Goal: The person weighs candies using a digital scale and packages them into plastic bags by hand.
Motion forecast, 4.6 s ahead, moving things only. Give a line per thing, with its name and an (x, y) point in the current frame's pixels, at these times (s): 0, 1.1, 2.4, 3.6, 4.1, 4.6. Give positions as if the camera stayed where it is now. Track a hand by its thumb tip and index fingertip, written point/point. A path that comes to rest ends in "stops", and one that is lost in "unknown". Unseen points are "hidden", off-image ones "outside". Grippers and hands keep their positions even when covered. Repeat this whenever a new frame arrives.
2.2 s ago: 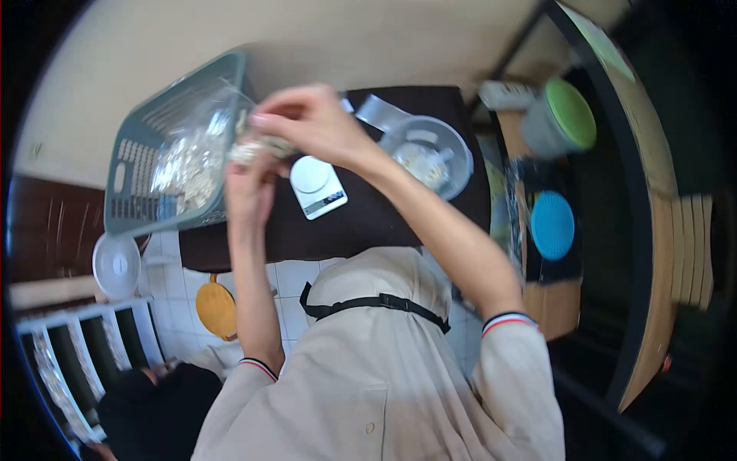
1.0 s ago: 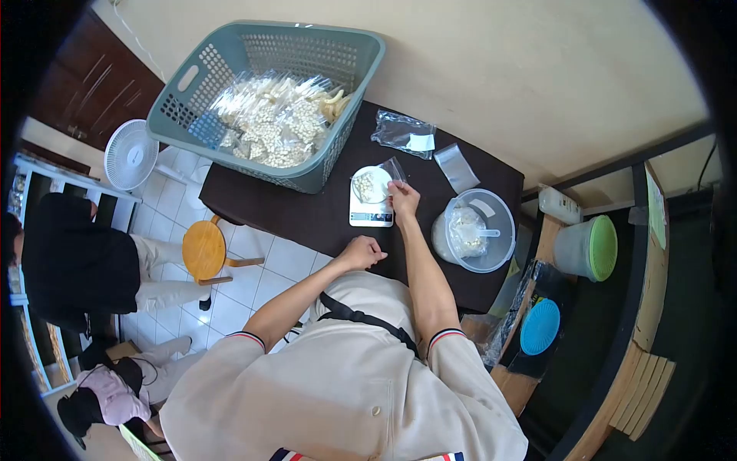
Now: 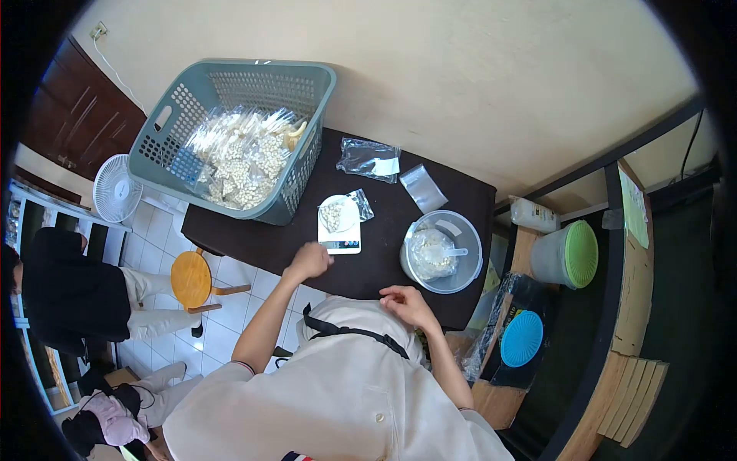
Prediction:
small clear bag of white candies: (341, 212) (377, 204) (426, 259) (398, 301) (404, 302) (408, 306)
left hand: (332, 259)/(323, 260) (363, 199)/(366, 198) (418, 241)/(424, 240) (394, 289)/(401, 286) (401, 289)/(405, 287) (407, 291)/(412, 287)
right hand: (385, 301)/(383, 294) (409, 224)/(412, 213) (454, 255)/(460, 249) (420, 298)/(426, 292) (413, 301)/(419, 293) (426, 305)/(432, 299)

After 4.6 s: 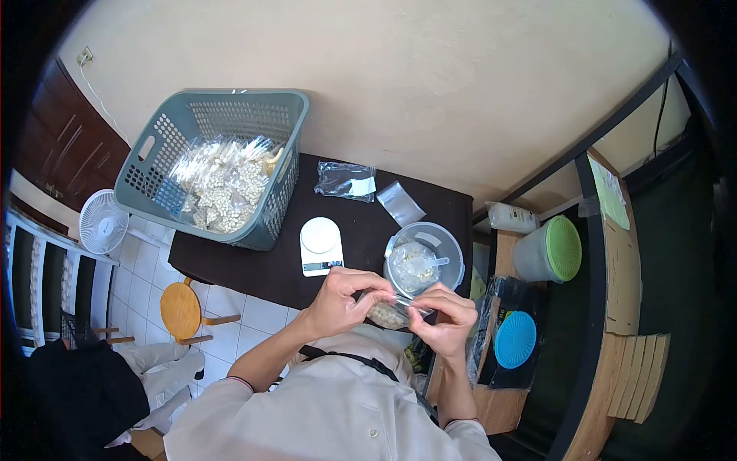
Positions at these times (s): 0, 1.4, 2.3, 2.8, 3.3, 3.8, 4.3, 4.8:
small clear bag of white candies: (391, 312) (402, 319) (359, 293) hidden hidden hidden hidden hidden
small clear zip bag: hidden hidden hidden hidden (396, 202) (390, 208) (384, 204) (388, 289)
left hand: (388, 296)/(392, 293) (399, 310)/(402, 307) (347, 270)/(350, 273) (222, 178)/(217, 173) (371, 263)/(369, 249) (355, 228)/(351, 217) (361, 206)/(358, 197) (384, 289)/(383, 287)
right hand: (409, 309)/(414, 302) (425, 316)/(429, 311) (410, 300)/(412, 289) (444, 228)/(446, 219) (406, 210)/(415, 196) (407, 203)/(410, 202) (401, 218)/(398, 234) (404, 298)/(412, 289)

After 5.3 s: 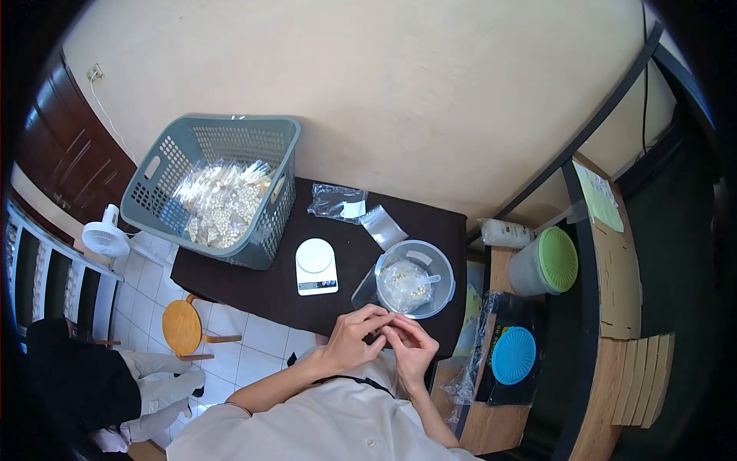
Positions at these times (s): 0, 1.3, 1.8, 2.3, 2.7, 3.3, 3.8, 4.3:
small clear zip bag: (368, 293) (381, 293) (377, 293) (379, 300) (384, 303) (373, 311) (369, 322) (373, 323)
left hand: (382, 332)/(392, 312) (391, 338)/(400, 322) (390, 342)/(404, 328) (393, 346)/(409, 331) (390, 342)/(402, 333) (381, 339)/(382, 337) (382, 347)/(377, 342) (377, 338)/(374, 336)
right hand: (386, 329)/(391, 319) (398, 332)/(399, 322) (396, 338)/(401, 326) (401, 340)/(405, 330) (402, 336)/(404, 334) (394, 333)/(386, 334) (388, 336)/(388, 338) (386, 334)/(388, 342)

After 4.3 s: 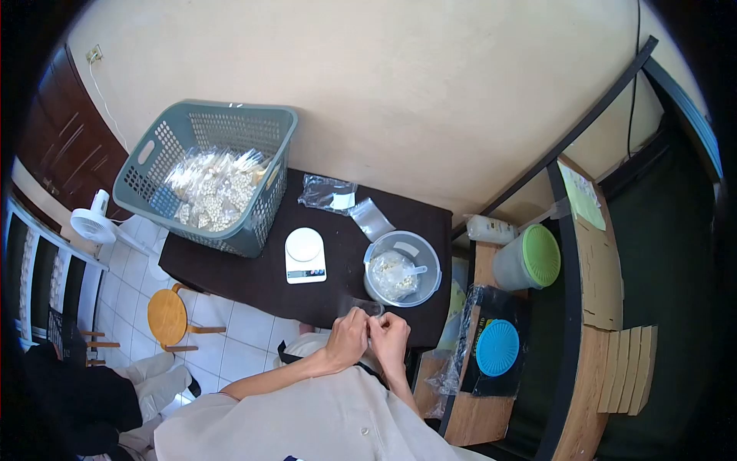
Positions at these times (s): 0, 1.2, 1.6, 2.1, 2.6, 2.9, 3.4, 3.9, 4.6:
small clear zip bag: (364, 308) (382, 309) (377, 312) (373, 314) (380, 321) (371, 318) (365, 284) (360, 264) (351, 272)
left hand: (368, 323)/(365, 321) (374, 323)/(369, 327) (366, 325)/(362, 327) (363, 326)/(361, 330) (373, 331)/(367, 336) (368, 329)/(358, 333) (375, 303)/(368, 305) (386, 299)/(383, 288) (385, 298)/(393, 275)
right hand: (376, 319)/(378, 327) (379, 315)/(373, 324) (370, 314)/(372, 323) (367, 319)/(365, 330) (378, 324)/(376, 340) (377, 330)/(380, 344) (382, 308)/(394, 309) (387, 291)/(386, 269) (387, 293)/(382, 281)

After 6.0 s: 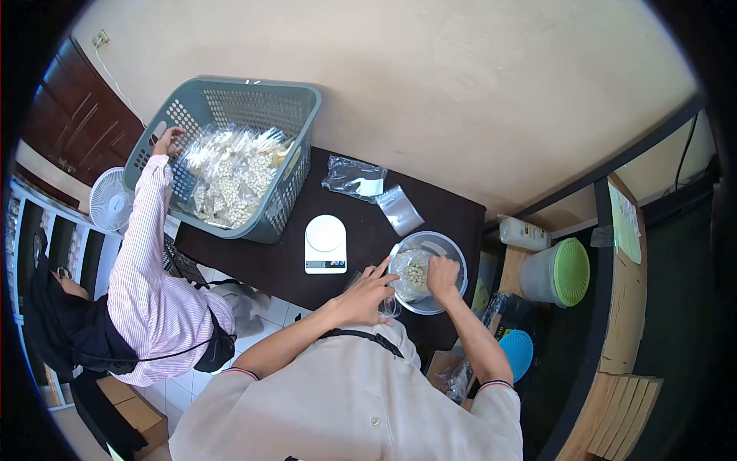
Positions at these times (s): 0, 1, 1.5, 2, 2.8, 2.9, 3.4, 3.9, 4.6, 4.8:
small clear zip bag: (389, 305) (400, 312) (410, 300) (412, 302) (390, 304) (390, 301) (392, 283) (369, 263) (388, 252) (416, 290)
clear plastic scoop: (419, 273) (414, 275) (418, 271) (417, 269) (412, 273) (414, 273) (427, 275) (420, 279) (434, 271) (436, 277)
left hand: (387, 321)/(384, 302) (395, 321)/(400, 306) (399, 320)/(397, 298) (401, 320)/(403, 297) (380, 320)/(385, 290) (379, 320)/(382, 292) (402, 308)/(389, 285) (411, 291)/(410, 270) (428, 276)/(436, 257) (435, 291)/(441, 271)
right hand: (434, 266)/(433, 269) (415, 279)/(416, 277) (419, 274)/(418, 270) (421, 273)/(419, 269) (424, 272)/(424, 271) (426, 272)/(426, 271) (442, 272)/(442, 268) (438, 273)/(442, 279) (442, 264)/(445, 265) (445, 260)/(450, 258)

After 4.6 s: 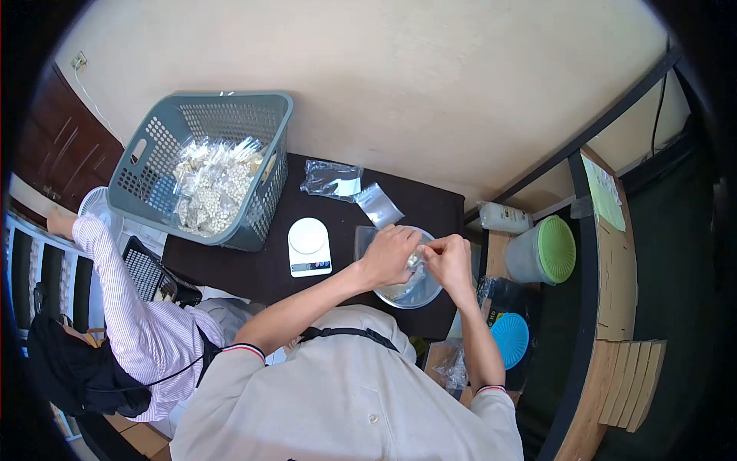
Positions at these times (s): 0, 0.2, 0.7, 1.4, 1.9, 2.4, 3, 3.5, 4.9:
small clear zip bag: (368, 243) (400, 279) (435, 230) (398, 231) (406, 236) (400, 240) (397, 245) (371, 239) (306, 228)
clear plastic scoop: (416, 258) (418, 264) (441, 222) (425, 225) (429, 229) (428, 237) (430, 243) (425, 266) hidden
left hand: (410, 263)/(415, 244) (418, 277)/(423, 257) (442, 253)/(454, 214) (435, 209)/(436, 213) (385, 214)/(411, 223) (394, 230)/(407, 229) (397, 238)/(408, 235) (342, 219)/(379, 226) (291, 260)/(295, 268)
right hand: (423, 250)/(426, 251) (425, 245)/(430, 243) (449, 212)/(452, 207) (438, 217)/(436, 202) (442, 221)/(441, 214) (442, 227)/(447, 218) (443, 235)/(451, 234) (439, 259)/(446, 258) (316, 211)/(318, 212)

